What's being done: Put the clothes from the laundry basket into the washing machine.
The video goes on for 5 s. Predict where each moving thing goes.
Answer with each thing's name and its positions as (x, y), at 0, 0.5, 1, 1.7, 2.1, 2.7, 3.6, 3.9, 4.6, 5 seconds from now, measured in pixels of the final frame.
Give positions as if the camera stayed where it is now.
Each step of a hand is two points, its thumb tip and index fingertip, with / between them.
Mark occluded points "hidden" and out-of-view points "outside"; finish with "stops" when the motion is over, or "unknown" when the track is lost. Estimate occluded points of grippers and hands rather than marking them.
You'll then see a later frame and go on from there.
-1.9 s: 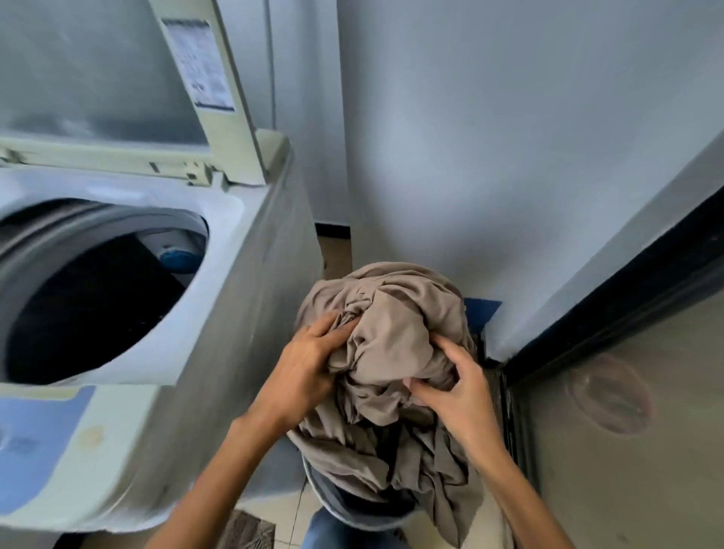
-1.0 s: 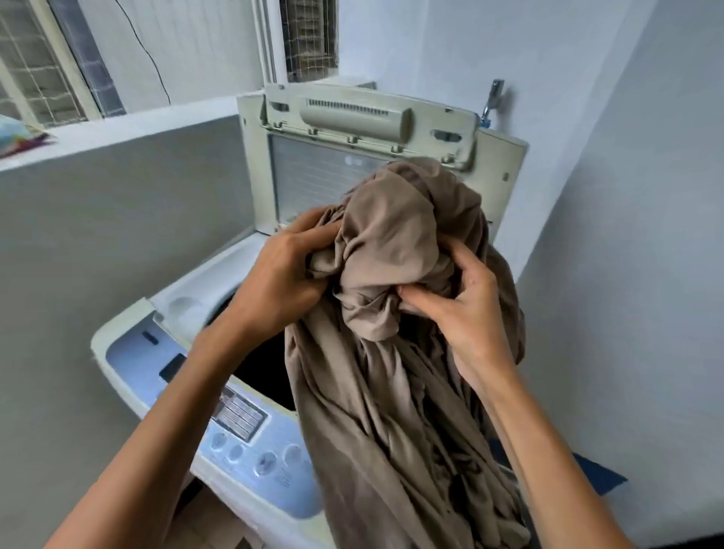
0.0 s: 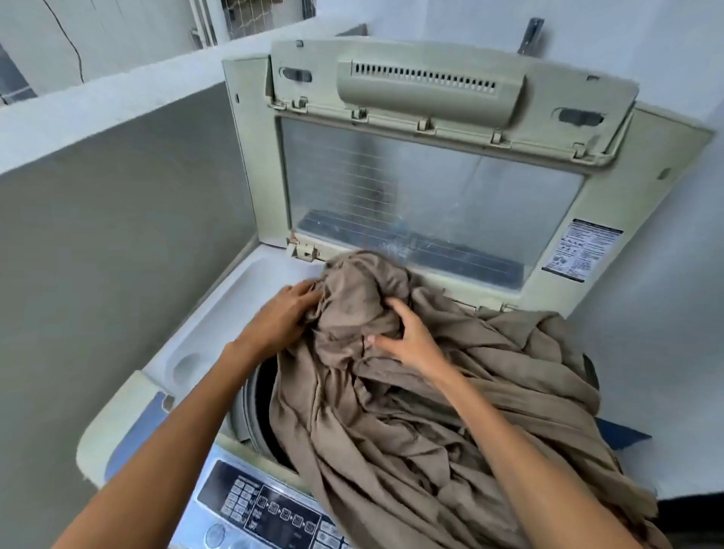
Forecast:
large beige cloth: (424, 402) (466, 480) (466, 480) (481, 453) (508, 445) (420, 338) (364, 405) stops
left hand: (309, 322)/(329, 302) (460, 374)/(475, 315) outside/(619, 543) (580, 525)/(590, 446) (568, 464)/(566, 427) (358, 308)/(355, 271) (365, 374)/(369, 332) (399, 380)/(397, 327) (716, 507)/(684, 415) outside/(645, 489)
right hand: (366, 337)/(377, 302) (496, 348)/(489, 329) outside/(660, 503) (570, 483)/(566, 437) (628, 487)/(610, 442) (470, 315)/(445, 259) (386, 380)/(410, 331) (412, 374)/(439, 324) (663, 493)/(681, 439) outside/(670, 507)

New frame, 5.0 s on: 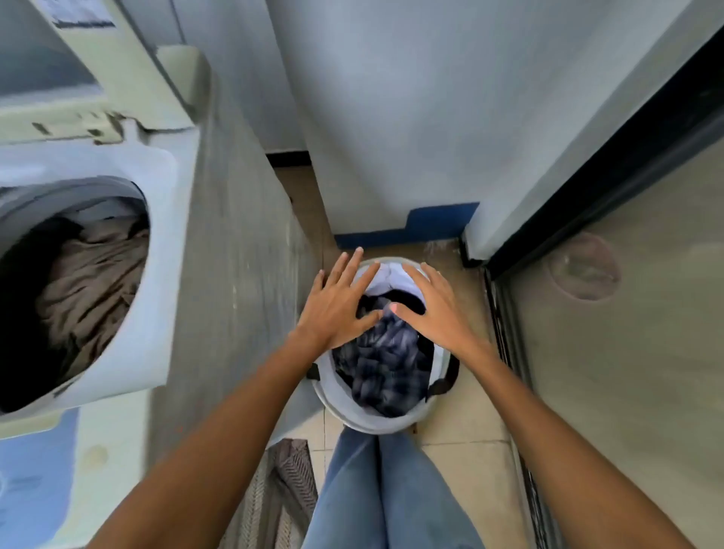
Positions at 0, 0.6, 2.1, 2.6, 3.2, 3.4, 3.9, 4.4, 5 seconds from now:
blue plaid shirt: (382, 360) (382, 360) (380, 323) (362, 284) (44, 199) outside (40, 283) (83, 309) (83, 309)
left hand: (383, 308)/(376, 256) (362, 370)/(371, 326) (357, 334)/(369, 310) (337, 307)/(344, 264) outside outside outside (9, 312)/outside (117, 273)/(92, 191)
right hand: (391, 302)/(405, 261) (373, 374)/(390, 339) (395, 344)/(386, 318) (407, 297)/(376, 279) (157, 204)/(63, 172) outside (20, 290)/outside (29, 304)/(18, 255) (94, 274)/(81, 194)

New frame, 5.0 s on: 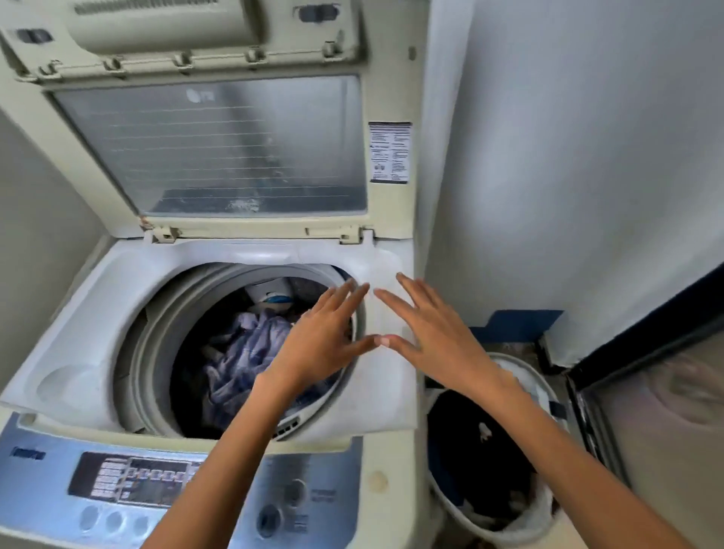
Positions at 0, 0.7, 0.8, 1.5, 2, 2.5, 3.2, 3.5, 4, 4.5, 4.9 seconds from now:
dark olive garment: (486, 453) (486, 453) (486, 453) (486, 453) (483, 453) (484, 432) (516, 370) (501, 330) (309, 273) (261, 336) (274, 378)
left hand: (384, 336)/(366, 278) (513, 413)/(502, 369) (503, 425)/(498, 386) (466, 461)/(483, 430) (463, 443)/(474, 436) (465, 436)/(475, 425) (502, 381)/(512, 365) (475, 339)/(496, 310) (237, 285)/(260, 256) (139, 321)/(160, 294) (212, 347)/(203, 286)
right hand: (377, 334)/(377, 280) (541, 410)/(541, 371) (529, 423)/(531, 386) (482, 478)/(485, 443) (495, 462)/(484, 451) (503, 451)/(493, 434) (559, 388)/(553, 374) (555, 331)/(554, 315) (324, 270)/(303, 252) (203, 303)/(189, 289) (231, 342)/(235, 309)

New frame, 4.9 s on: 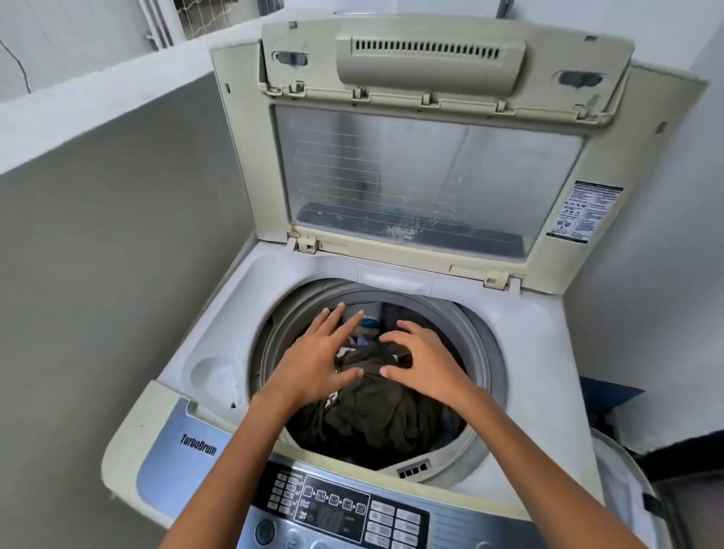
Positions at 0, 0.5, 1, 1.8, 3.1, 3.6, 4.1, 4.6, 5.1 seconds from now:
black clothes bundle: (556, 475) (556, 475) (556, 475) (556, 475) (551, 498) (606, 490) outside outside (572, 318)
left hand: (362, 369)/(362, 306) (474, 387)/(481, 315) (718, 453)/(712, 371) (557, 510)/(567, 465) (520, 493)/(534, 484) (558, 492)/(581, 472) (668, 472)/(682, 437) (684, 376)/(667, 342) (455, 294)/(444, 295)
right hand: (379, 368)/(379, 333) (482, 351)/(492, 305) (699, 423)/(695, 367) (580, 497)/(587, 470) (589, 535)/(570, 509) (653, 517)/(638, 488) outside outside (554, 250)/(538, 224)

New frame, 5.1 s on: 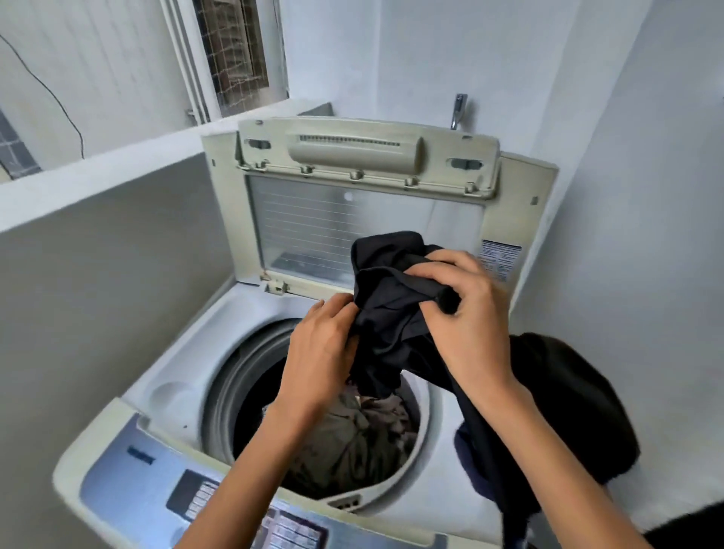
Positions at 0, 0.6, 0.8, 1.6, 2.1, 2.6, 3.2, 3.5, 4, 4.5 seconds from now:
black clothes bundle: (452, 351) (356, 384) (381, 413) (393, 408) (393, 398) (354, 382) (335, 403) (321, 425) stops
left hand: (355, 327)/(352, 328) (238, 349)/(247, 334) (254, 394)/(275, 363) (455, 438)/(454, 368) (437, 409)/(459, 402) (326, 370)/(344, 352) (270, 409)/(287, 375) (313, 430)/(331, 375) (416, 400)/(414, 339) (626, 496)/(606, 415)
right hand: (423, 292)/(405, 271) (294, 334)/(284, 312) (304, 385)/(309, 352) (473, 409)/(506, 361) (480, 396)/(478, 374) (357, 367)/(358, 346) (277, 427)/(295, 400) (313, 426)/(334, 395) (404, 384)/(421, 345) (615, 482)/(620, 435)

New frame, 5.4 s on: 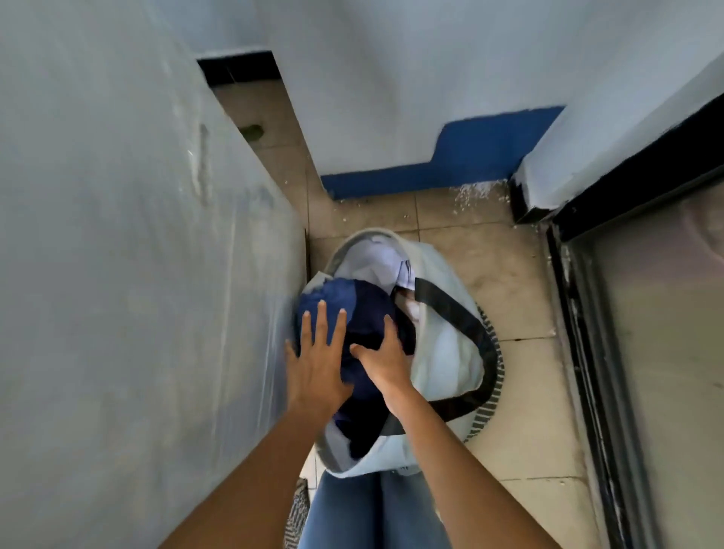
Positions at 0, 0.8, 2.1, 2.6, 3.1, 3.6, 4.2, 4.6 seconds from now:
navy and blue garment: (356, 345) (356, 349) hidden hidden outside stops
left hand: (351, 376)/(340, 306) (349, 342)/(361, 328) unknown
right hand: (350, 345)/(386, 313) (364, 380)/(375, 336) unknown

